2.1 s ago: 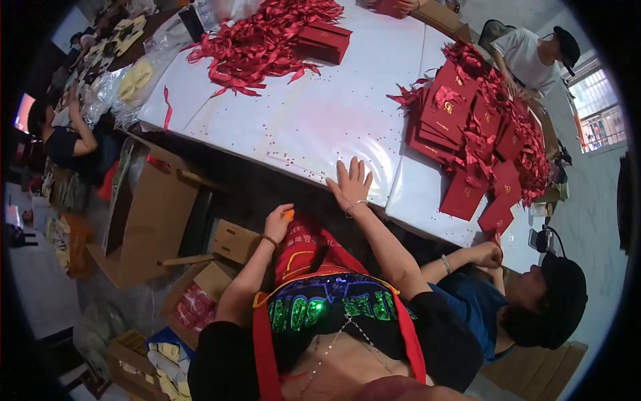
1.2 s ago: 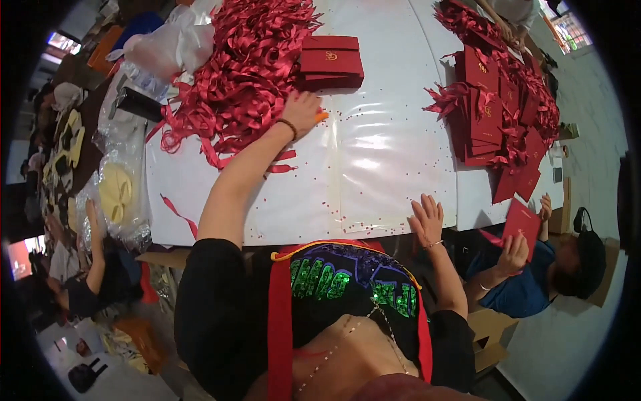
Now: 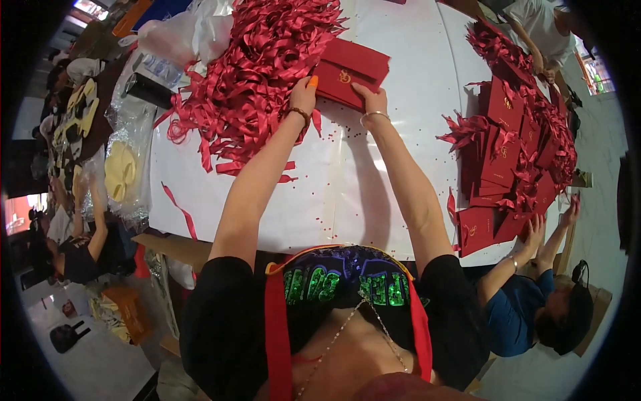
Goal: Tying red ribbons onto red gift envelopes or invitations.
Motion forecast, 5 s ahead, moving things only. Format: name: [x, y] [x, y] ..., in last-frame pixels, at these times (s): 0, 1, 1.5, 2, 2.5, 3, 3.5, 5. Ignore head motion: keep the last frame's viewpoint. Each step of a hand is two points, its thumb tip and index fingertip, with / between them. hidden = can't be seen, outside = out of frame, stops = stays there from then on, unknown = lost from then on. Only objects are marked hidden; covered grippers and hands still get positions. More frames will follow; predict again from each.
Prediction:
stack of flat red gift bags: [350, 74] [351, 226] [354, 219] [355, 219] [357, 215] [362, 216] stops
red satin ribbon: hidden [254, 168] [254, 168] [260, 170] [188, 197] [174, 194] [183, 204] [167, 194]
left hand: [313, 79]/[309, 77] [361, 207]/[371, 186] [286, 185]/[283, 171] [283, 168]/[282, 165] [156, 179]/[149, 168] [128, 180]/[129, 177] [193, 198]/[186, 202] [178, 181]/[171, 173]
right hand: [355, 83]/[366, 84] [365, 212]/[377, 181] [369, 205]/[378, 183] [372, 202]/[379, 181] [377, 197]/[382, 179] [382, 198]/[387, 179] [385, 196]/[390, 177] [387, 199]/[394, 180]

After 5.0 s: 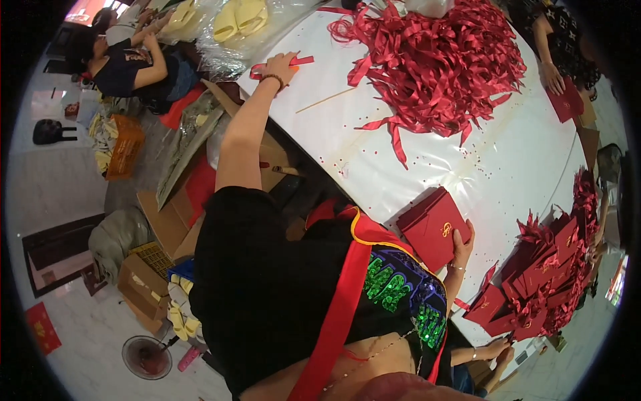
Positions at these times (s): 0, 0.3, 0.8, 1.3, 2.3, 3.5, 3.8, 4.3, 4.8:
pile of red ribbons: [437, 68] [437, 68] [437, 68] [450, 74] [453, 85] [461, 111] stops
left hand: [298, 65]/[296, 54] [303, 69]/[301, 61] [347, 114]/[350, 108] [413, 122]/[424, 92] [454, 115]/[460, 109] [451, 129]/[456, 123] [432, 157]/[435, 155] [433, 157]/[434, 154] [429, 48]/[430, 49]

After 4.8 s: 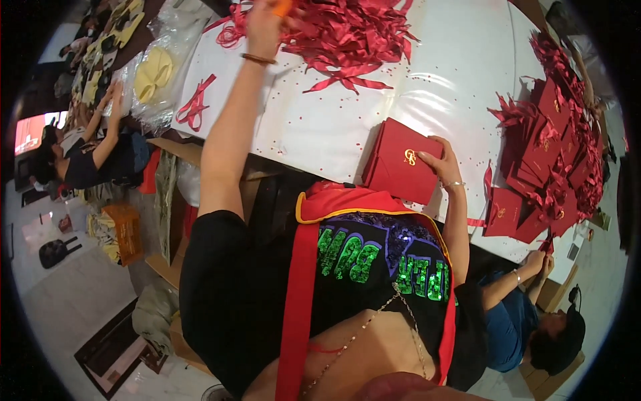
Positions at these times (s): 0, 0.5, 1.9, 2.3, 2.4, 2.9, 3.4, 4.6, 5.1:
red satin ribbon: [287, 22] [193, 50] [204, 99] stops
red satin ribbon: hidden hidden [351, 81] [343, 127] [341, 128] [301, 119] [323, 126] [331, 131] [334, 131]
left hand: [280, 4]/[284, 4] [137, 45]/[135, 44] [349, 83]/[349, 78] [330, 140]/[334, 134] [330, 139]/[332, 133] [359, 93]/[358, 91] [384, 128]/[390, 120] [391, 148]/[393, 143] [389, 144]/[390, 138]
right hand: [419, 152]/[429, 138] [422, 152]/[429, 137] [420, 154]/[430, 139] [421, 153]/[430, 138] [422, 153]/[431, 138] [418, 152]/[429, 140] [415, 155]/[432, 135] [402, 154]/[401, 143] [399, 151]/[400, 138]

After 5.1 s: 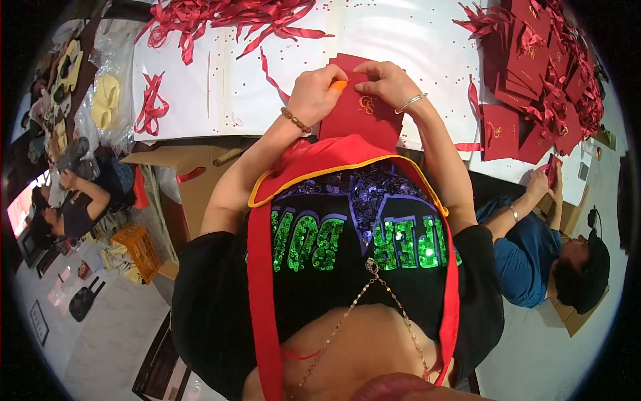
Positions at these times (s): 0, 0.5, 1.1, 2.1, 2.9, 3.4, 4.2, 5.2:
red satin ribbon: [277, 87] [279, 83] [284, 79] [288, 77] [292, 76] [293, 72] [334, 98] [319, 86]
left hand: [343, 82]/[343, 77] [348, 78]/[350, 73] [348, 80]/[349, 66] [347, 81]/[355, 67] [351, 83]/[361, 60] [346, 82]/[354, 58] [348, 72]/[343, 65] [296, 40]/[282, 46]
right hand: [358, 87]/[357, 73] [359, 88]/[357, 74] [359, 91]/[357, 74] [362, 89]/[358, 73] [363, 92]/[357, 79] [359, 91]/[355, 76] [365, 94]/[369, 85] [363, 85]/[369, 74]

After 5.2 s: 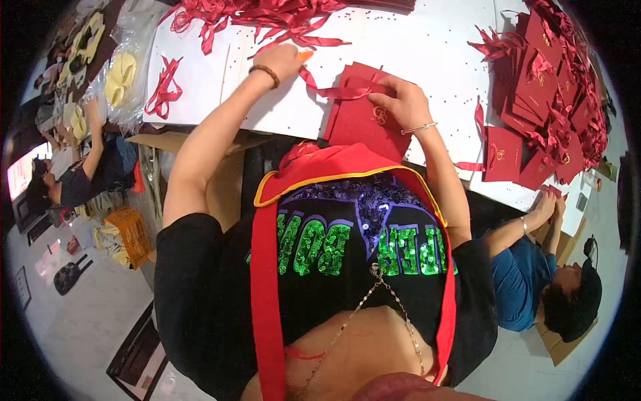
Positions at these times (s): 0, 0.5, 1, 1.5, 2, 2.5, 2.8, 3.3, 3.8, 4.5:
red gift bag with gold logo: [371, 118] [361, 114] [365, 117] [369, 118] [367, 123] [366, 124] [366, 123] [364, 123] [364, 120] [357, 118]
red satin ribbon: [330, 92] [327, 94] [344, 95] [335, 98] [325, 102] [324, 102] [322, 103] [323, 117] [375, 109] [344, 114]
left hand: [313, 44]/[299, 49] [336, 55]/[334, 50] [361, 78]/[365, 76] [371, 88]/[379, 81] [384, 102]/[384, 98] [381, 103]/[384, 98] [380, 107]/[386, 97] [380, 108]/[386, 99] [378, 96]/[380, 90] [374, 91]/[370, 94]
right hand: [373, 94]/[381, 85] [356, 93]/[366, 82] [390, 113]/[396, 97] [399, 113]/[405, 101] [395, 110]/[399, 101] [393, 111]/[396, 102] [393, 112]/[395, 104] [392, 112]/[397, 106] [390, 112]/[393, 105] [382, 108]/[386, 102]

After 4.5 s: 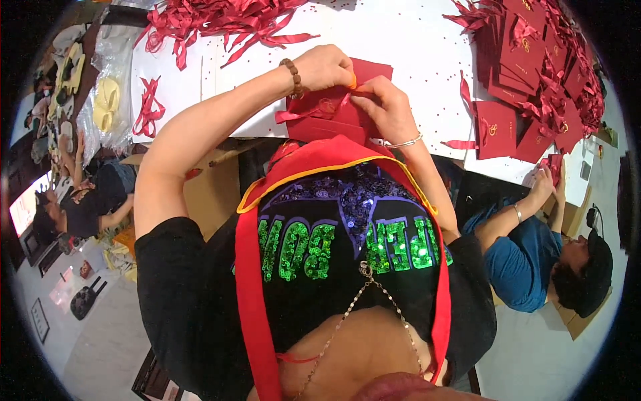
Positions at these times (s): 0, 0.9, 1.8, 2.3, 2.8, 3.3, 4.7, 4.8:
red gift bag with gold logo: [332, 112] [317, 108] [353, 100] [350, 99] [345, 101] [356, 106] stops
red satin ribbon: [319, 109] [327, 81] [362, 51] [360, 51] [353, 48] [345, 52] stops
red satin ribbon: hidden hidden [285, 39] [277, 34] [258, 96] [272, 103] stops
left hand: [345, 82]/[343, 85] outside/[341, 4] [328, 58]/[323, 49] [298, 61]/[292, 60] [274, 146]/[271, 144] [318, 125]/[323, 113] [334, 80]/[336, 72] [335, 80]/[337, 72]
right hand: [356, 98]/[359, 91] [347, 108]/[353, 86] [383, 77]/[384, 72] [349, 87]/[358, 62] [353, 82]/[359, 61] [356, 79]/[358, 61] [351, 81]/[348, 67] [351, 82]/[347, 67]

